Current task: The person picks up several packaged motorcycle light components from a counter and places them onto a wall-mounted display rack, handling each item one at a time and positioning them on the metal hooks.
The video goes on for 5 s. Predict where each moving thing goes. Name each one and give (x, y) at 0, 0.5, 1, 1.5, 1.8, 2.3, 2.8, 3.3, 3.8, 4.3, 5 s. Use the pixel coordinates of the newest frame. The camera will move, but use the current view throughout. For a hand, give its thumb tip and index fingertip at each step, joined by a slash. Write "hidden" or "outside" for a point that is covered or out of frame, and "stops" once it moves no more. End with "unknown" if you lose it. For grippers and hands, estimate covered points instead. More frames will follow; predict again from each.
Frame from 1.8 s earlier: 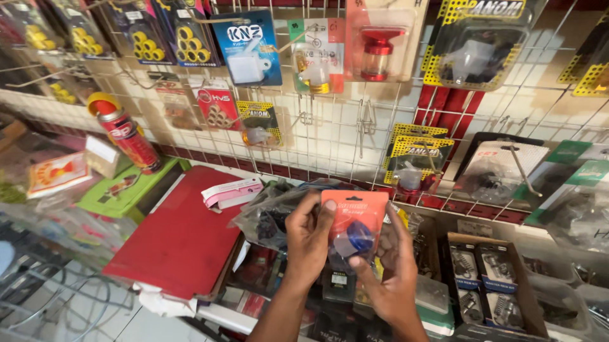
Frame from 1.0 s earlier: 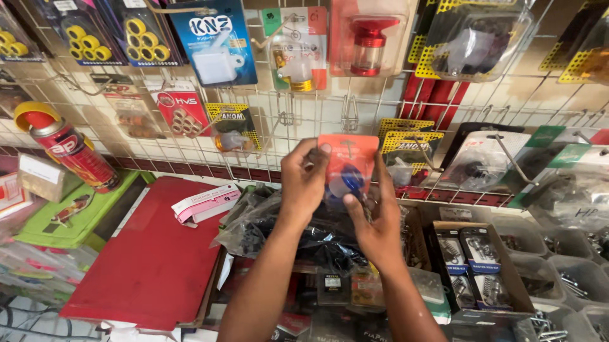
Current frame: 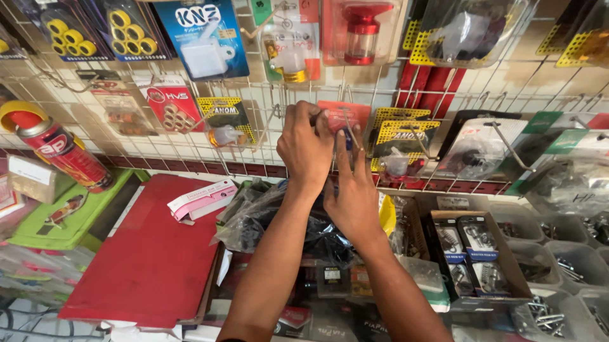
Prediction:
left hand: (324, 115)/(316, 115) (329, 119)/(319, 116) (335, 140)/(322, 133) (333, 186)/(325, 176) (356, 234)/(350, 223) outside outside outside unknown
right hand: (332, 182)/(343, 130) (333, 185)/(345, 134) (336, 206)/(349, 152) (358, 252)/(372, 207) (375, 283)/(380, 238) outside/(362, 330) outside outside unknown

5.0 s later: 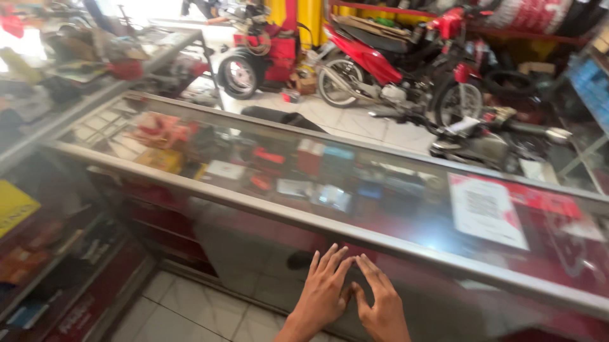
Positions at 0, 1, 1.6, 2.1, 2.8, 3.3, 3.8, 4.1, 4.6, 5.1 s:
orange blister pack with blue light component: (150, 126) (150, 126) (150, 126) (150, 126) (150, 126) (144, 140) (137, 140) (134, 140) (134, 144) (132, 147)
left hand: (350, 288)/(352, 256) (115, 263)/(97, 243) (92, 202)/(78, 185) (88, 167)/(78, 151) (92, 145)/(88, 124) (121, 148)/(123, 115) (116, 147)/(113, 123) (106, 144)/(100, 121) (100, 117)/(108, 122) (99, 115)/(103, 122)
right hand: (356, 284)/(360, 255) (111, 257)/(100, 233) (91, 195)/(82, 177) (95, 174)/(92, 156) (90, 162)/(98, 141) (98, 154)/(109, 133) (107, 151)/(110, 127) (108, 146)/(122, 121) (101, 148)/(120, 124) (104, 147)/(124, 128)

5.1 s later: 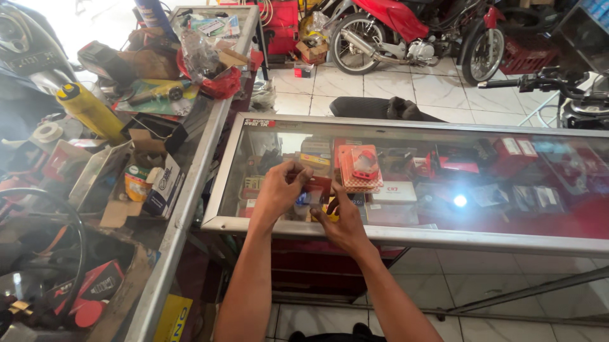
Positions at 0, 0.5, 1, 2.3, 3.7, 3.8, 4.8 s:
orange blister pack with blue light component: (312, 195) (322, 216) (317, 230) outside outside outside outside
left hand: (310, 170)/(305, 176) (323, 182)/(313, 192) (311, 206)/(309, 200) outside/(508, 329) outside outside outside
right hand: (312, 211)/(329, 180) (308, 245)/(337, 208) (312, 261)/(337, 218) outside outside outside outside

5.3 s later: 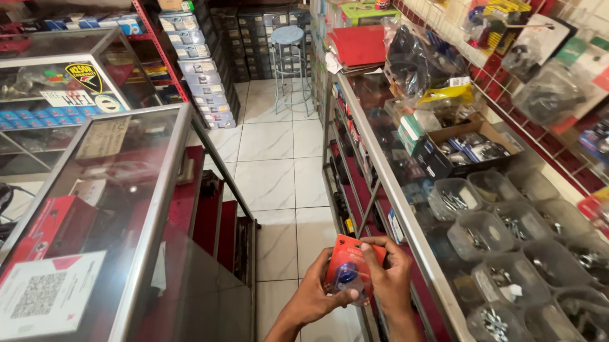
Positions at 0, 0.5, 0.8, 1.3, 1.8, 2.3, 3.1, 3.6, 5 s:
orange blister pack with blue light component: (352, 270) (338, 201) (314, 167) (310, 131) (336, 92) (369, 53) (396, 30) (408, 8) outside
left hand: (356, 295)/(347, 255) (339, 214)/(334, 192) (310, 171)/(298, 144) (300, 139)/(296, 106) (325, 94)/(325, 62) (359, 50)/(362, 25) (387, 8)/(400, 3) outside outside
right hand: (365, 245)/(363, 243) (348, 186)/(350, 179) (330, 158)/(345, 144) (307, 137)/(333, 125) (331, 94)/(359, 82) (363, 53)/(391, 44) (387, 27)/(418, 19) (394, 1)/outside (423, 0)/outside

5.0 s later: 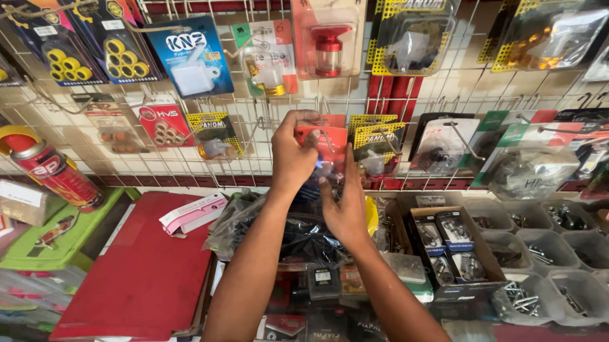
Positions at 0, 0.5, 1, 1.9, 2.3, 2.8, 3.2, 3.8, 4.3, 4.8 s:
left hand: (317, 132)/(316, 118) (314, 134)/(289, 116) (311, 139)/(296, 126) (313, 141)/(294, 123) (313, 144)/(292, 126) (311, 150)/(289, 134) (316, 162)/(287, 144) (334, 238)/(317, 212) (332, 337)/(311, 316) outside
right hand: (324, 181)/(349, 147) (323, 174)/(346, 141) (320, 172)/(341, 149) (323, 172)/(346, 149) (323, 173)/(345, 148) (323, 187)/(350, 156) (328, 200)/(350, 166) (347, 254)/(341, 232) outside/(340, 328) outside

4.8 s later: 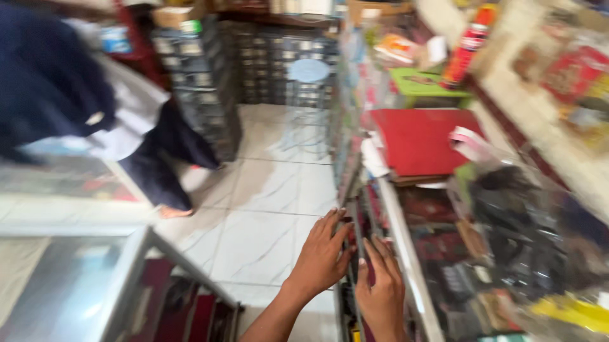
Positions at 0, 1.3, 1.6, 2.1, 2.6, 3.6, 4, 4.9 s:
left hand: (350, 248)/(350, 225) outside outside unknown
right hand: (364, 262)/(367, 239) outside outside outside unknown

